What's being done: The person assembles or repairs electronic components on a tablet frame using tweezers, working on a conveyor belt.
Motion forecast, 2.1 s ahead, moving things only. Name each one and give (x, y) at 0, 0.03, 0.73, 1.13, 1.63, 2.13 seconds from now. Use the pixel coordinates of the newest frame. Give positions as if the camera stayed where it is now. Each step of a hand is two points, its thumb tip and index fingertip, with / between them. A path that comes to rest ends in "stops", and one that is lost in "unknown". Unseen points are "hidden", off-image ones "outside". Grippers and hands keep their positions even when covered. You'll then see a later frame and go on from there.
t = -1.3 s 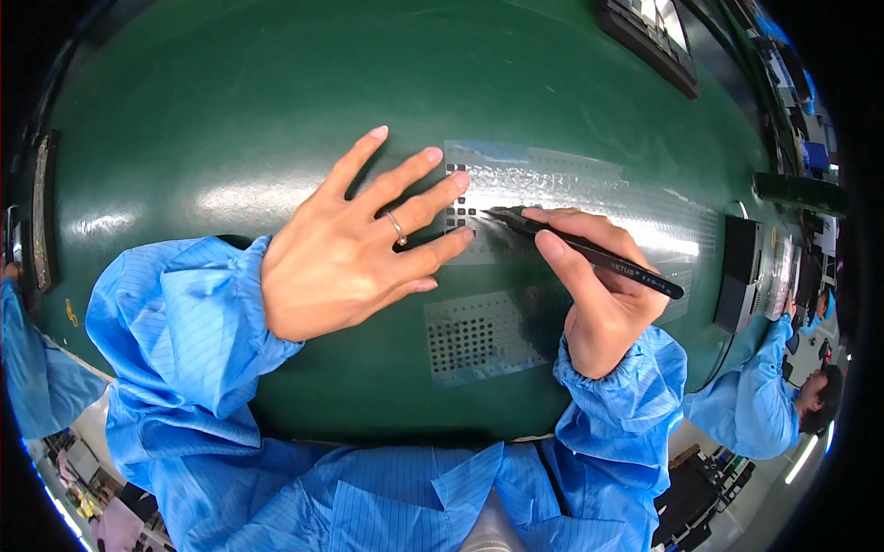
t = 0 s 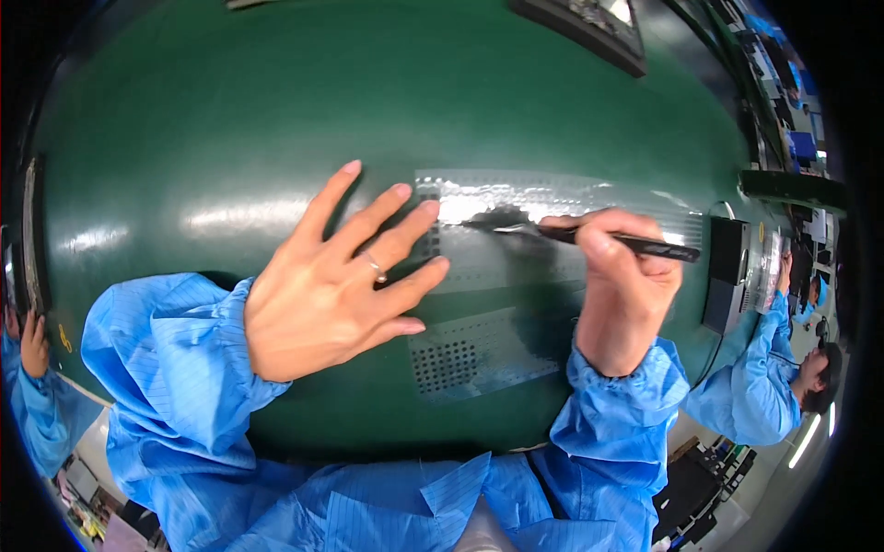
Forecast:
black tweezers: (601, 239) (618, 229) (654, 56) (641, 44) (750, 140) (795, 344)
open tablet frame on black foam tray: (587, 22) (587, 22) outside outside (698, 69) (803, 334)
left hand: (390, 325)/(440, 261) (393, 317)/(437, 250) (500, 17)/outside (492, 20)/outside (592, 90)/(633, 44) (683, 351)/(774, 322)
right hand: (594, 235)/(593, 220) (619, 228)/(618, 211) (652, 41)/(643, 35) (638, 31)/(631, 28) (757, 145)/(751, 127) (803, 366)/(807, 347)

